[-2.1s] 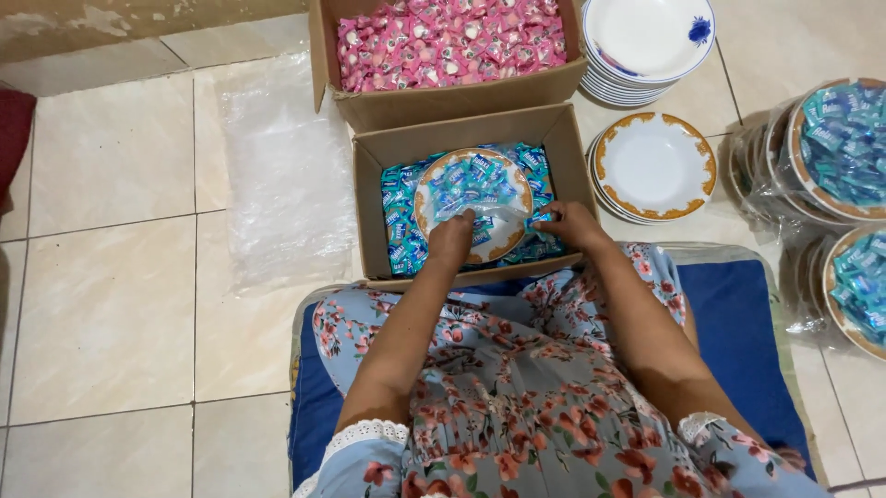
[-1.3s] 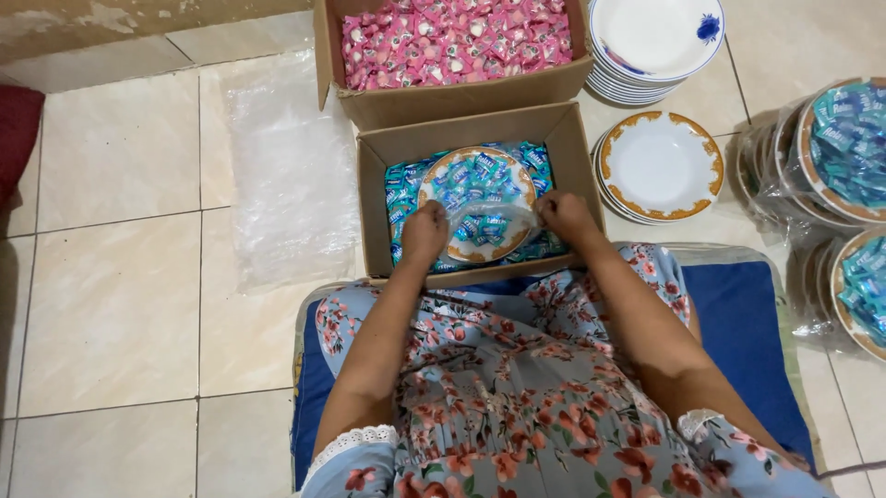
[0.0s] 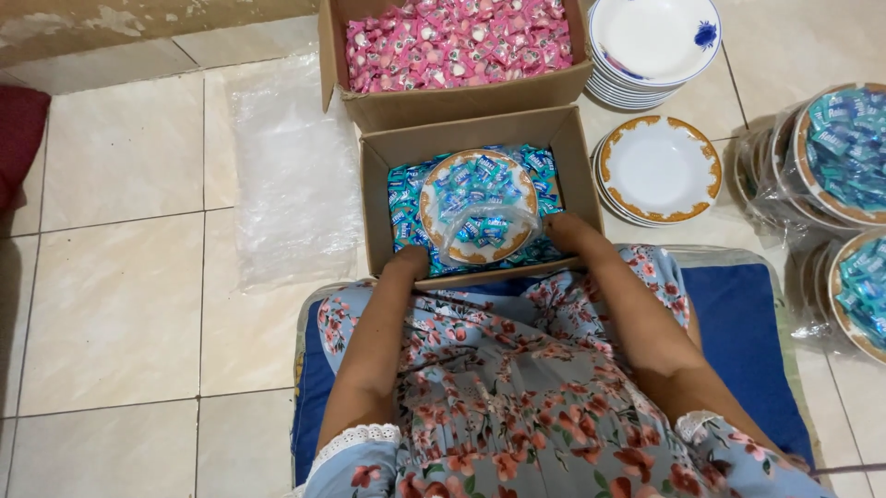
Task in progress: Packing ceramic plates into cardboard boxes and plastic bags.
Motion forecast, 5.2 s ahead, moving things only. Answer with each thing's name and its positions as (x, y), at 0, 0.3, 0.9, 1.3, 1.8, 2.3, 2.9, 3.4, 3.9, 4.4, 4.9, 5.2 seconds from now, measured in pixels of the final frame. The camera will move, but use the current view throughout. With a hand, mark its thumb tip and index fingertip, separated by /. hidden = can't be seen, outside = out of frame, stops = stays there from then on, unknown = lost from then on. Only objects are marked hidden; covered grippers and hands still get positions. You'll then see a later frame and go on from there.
blue wrapped candies: hidden (549, 215) (540, 217) (538, 221) (509, 223) hidden hidden hidden hidden hidden hidden hidden
blue wrapped candies: hidden hidden hidden hidden hidden hidden hidden hidden hidden hidden (415, 227) (444, 225)
left hand: (424, 270)/(420, 268) (418, 258)/(420, 251) (470, 241)/(462, 233) (466, 237)/(463, 216) (451, 228)/(460, 220) (441, 278)/(426, 267) (417, 271)/(418, 265) (410, 262)/(416, 258) (410, 264)/(411, 266) (408, 258)/(408, 261) (413, 233)/(413, 224) (444, 236)/(441, 218)
right hand: (544, 226)/(543, 226) (546, 218)/(538, 205) (538, 224)/(540, 213) (535, 230)/(538, 213) (518, 228)/(509, 216) (542, 258)/(544, 256) (548, 253)/(551, 250) (558, 250)/(549, 259) (546, 224)/(543, 217) (545, 217)/(545, 208) stops

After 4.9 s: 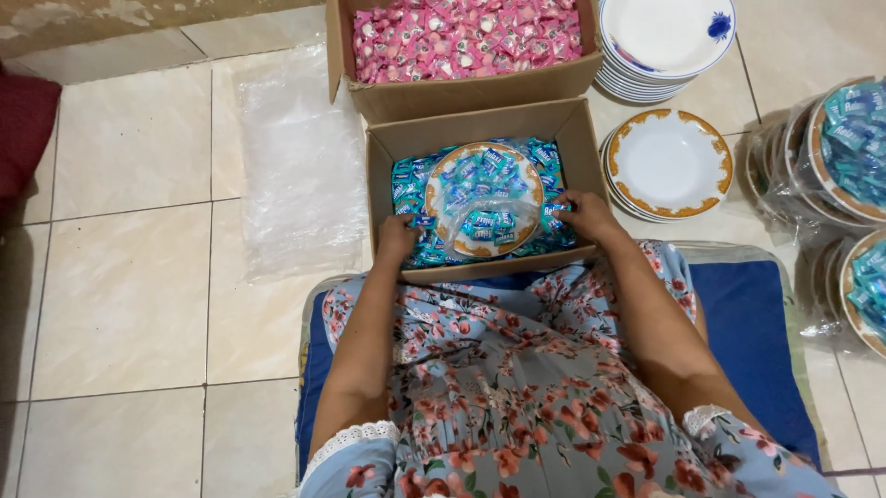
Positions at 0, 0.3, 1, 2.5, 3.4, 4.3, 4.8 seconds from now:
blue wrapped candies: (558, 209) (558, 209) (526, 222) hidden hidden hidden hidden
blue wrapped candies: (419, 223) (448, 221) (483, 225) hidden hidden hidden hidden
blue wrapped candies: hidden hidden hidden hidden hidden (410, 218) (471, 224)
left hand: (418, 228)/(417, 219) (448, 231)/(446, 214) (471, 241)/(478, 229) (422, 259)/(423, 261) (421, 243)/(428, 245) (404, 222)/(406, 221) (466, 233)/(471, 229)
right hand: (551, 215)/(552, 204) (552, 215)/(552, 204) (536, 225)/(525, 214) (558, 238)/(559, 241) (550, 229)/(542, 227) (558, 211)/(550, 205) (551, 222)/(544, 208)

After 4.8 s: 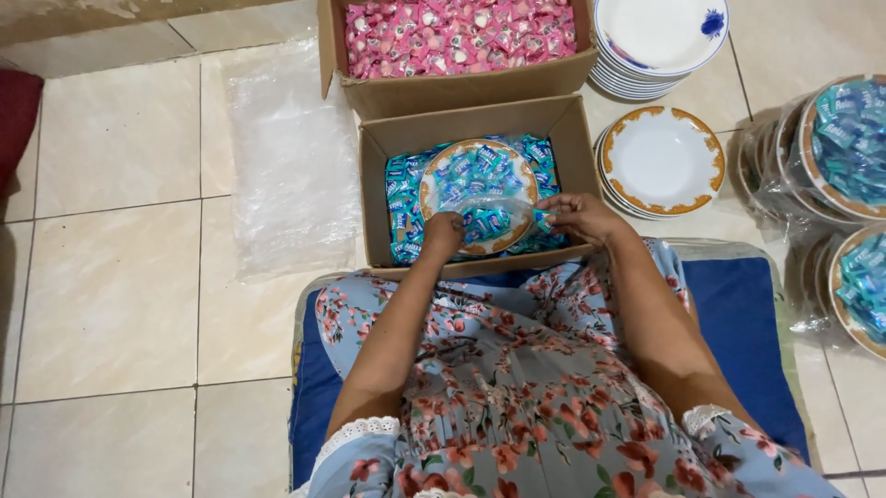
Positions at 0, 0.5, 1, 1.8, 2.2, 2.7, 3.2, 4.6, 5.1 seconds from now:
blue wrapped candies: (541, 219) (503, 216) hidden hidden hidden hidden hidden hidden hidden
blue wrapped candies: hidden hidden hidden hidden hidden hidden hidden (423, 235) (476, 226)
left hand: (460, 231)/(465, 226) (458, 231)/(462, 221) (457, 244)/(465, 230) (457, 243)/(461, 225) (458, 243)/(461, 225) (454, 240)/(460, 225) (435, 267)/(429, 266) (427, 236)/(425, 224) (471, 226)/(473, 222)
right hand: (546, 219)/(538, 205) (506, 218)/(499, 202) (465, 249)/(460, 229) (479, 236)/(465, 223) (485, 241)/(471, 228) (495, 232)/(492, 228) (543, 254)/(545, 248) (555, 201)/(552, 192) (544, 212)/(542, 206)

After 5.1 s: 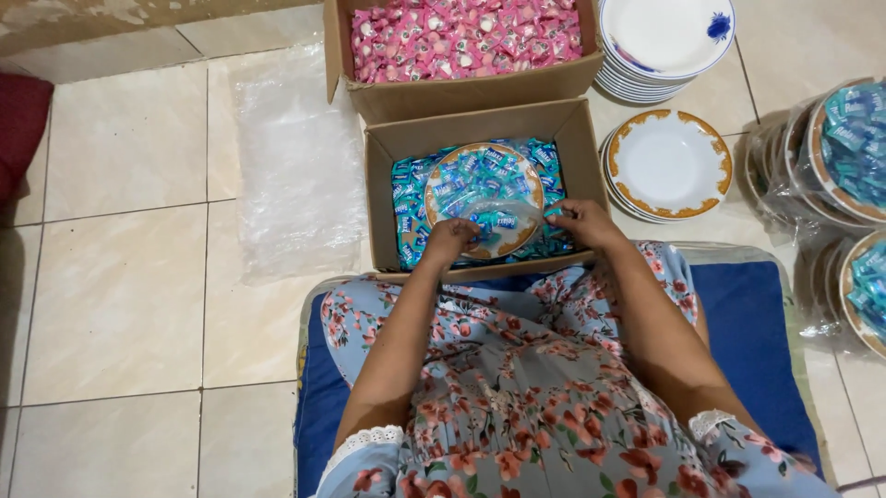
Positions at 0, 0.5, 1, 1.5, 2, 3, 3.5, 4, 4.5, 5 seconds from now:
blue wrapped candies: (552, 213) (510, 221) hidden hidden hidden hidden hidden hidden hidden hidden
blue wrapped candies: hidden hidden hidden hidden hidden (414, 228) (443, 236) (472, 230) hidden hidden
left hand: (475, 229)/(478, 226) (479, 230)/(470, 214) (442, 263)/(429, 257) (436, 272)/(427, 266) (421, 265)/(419, 265) (412, 236)/(410, 227) (441, 229)/(439, 225) (473, 229)/(467, 213) (439, 224)/(450, 222) (431, 270)/(431, 264)
right hand: (549, 216)/(547, 209) (517, 229)/(507, 209) (544, 252)/(547, 250) (546, 255)/(544, 256) (544, 257)/(549, 255) (556, 223)/(554, 213) (551, 217)/(549, 208) (549, 224)/(550, 216) (531, 218)/(526, 215) (541, 259)/(553, 258)

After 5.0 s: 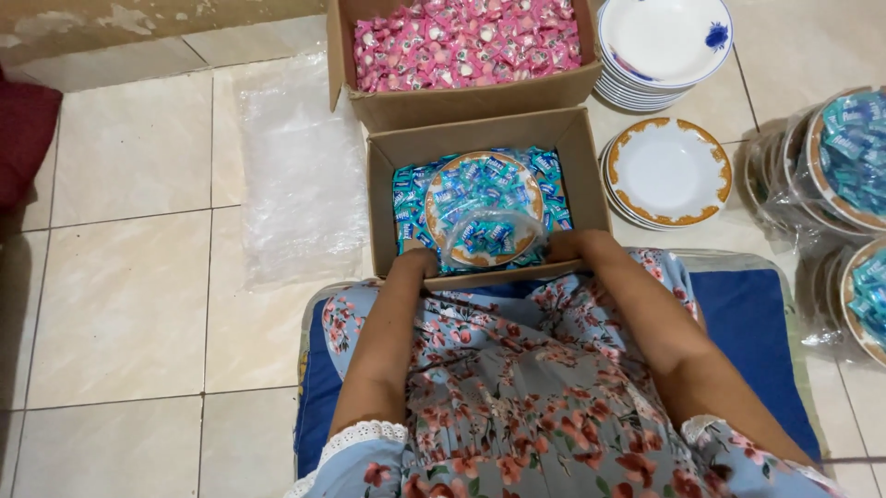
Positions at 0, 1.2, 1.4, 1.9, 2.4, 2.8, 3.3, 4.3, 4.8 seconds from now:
blue wrapped candies: hidden hidden (556, 227) (551, 229) (549, 235) (513, 229) hidden hidden hidden
blue wrapped candies: hidden hidden hidden (429, 228) (473, 234) (474, 234) hidden hidden hidden
left hand: (433, 275)/(433, 269) (418, 256)/(420, 261) (417, 254)/(417, 259) (425, 237)/(430, 230) (477, 241)/(469, 220) (473, 248)/(470, 219) (444, 229)/(454, 228) (427, 265)/(423, 264) (412, 260)/(422, 247)
right hand: (543, 264)/(555, 264) (562, 240)/(558, 235) (561, 238)/(553, 230) (551, 238)/(542, 223) (543, 242)/(540, 234) (512, 235)/(509, 228) (541, 196)/(538, 194) (558, 251)/(554, 254) (553, 221)/(548, 202)

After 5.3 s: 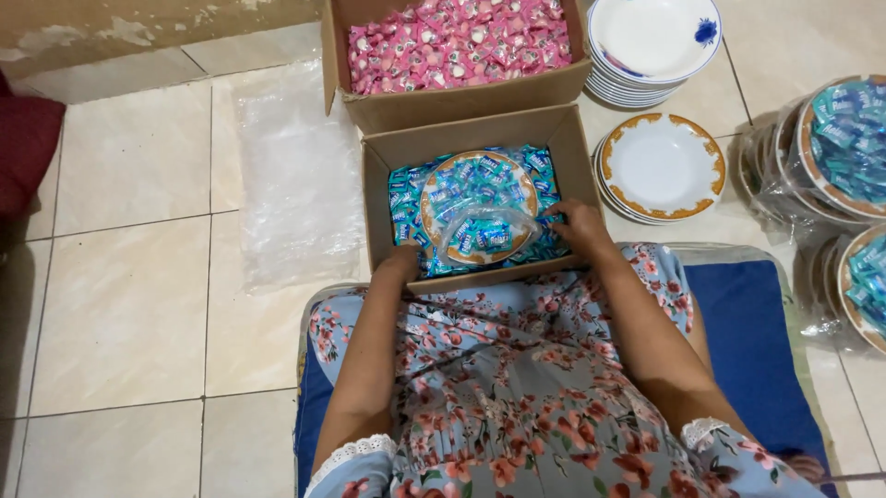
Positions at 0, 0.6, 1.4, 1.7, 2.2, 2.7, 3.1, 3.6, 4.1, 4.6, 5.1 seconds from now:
blue wrapped candies: (551, 219) (547, 221) (545, 222) (511, 229) hidden hidden hidden hidden hidden hidden hidden
blue wrapped candies: hidden hidden hidden hidden hidden hidden hidden (545, 214) (548, 210) (544, 218) (503, 230)
blue wrapped candies: hidden hidden hidden hidden hidden hidden hidden hidden (417, 235) (459, 230) (459, 235)
left hand: (416, 270)/(421, 255) (412, 261)/(416, 257) (472, 234)/(466, 215) (470, 240)/(466, 214) (423, 250)/(421, 249) (432, 282)/(426, 275) (420, 270)/(417, 268) (412, 253)/(422, 246) (417, 235)/(412, 227) (463, 237)/(460, 221) (451, 247)/(457, 230)
right hand: (549, 226)/(544, 212) (544, 226)/(542, 214) (541, 228)/(541, 217) (510, 239)/(509, 229) (539, 218)/(544, 219) (539, 258)/(537, 260) (547, 255)/(546, 253) (544, 222)/(544, 217) (545, 210)/(547, 204) (542, 220)/(542, 213) (507, 232)/(500, 225)

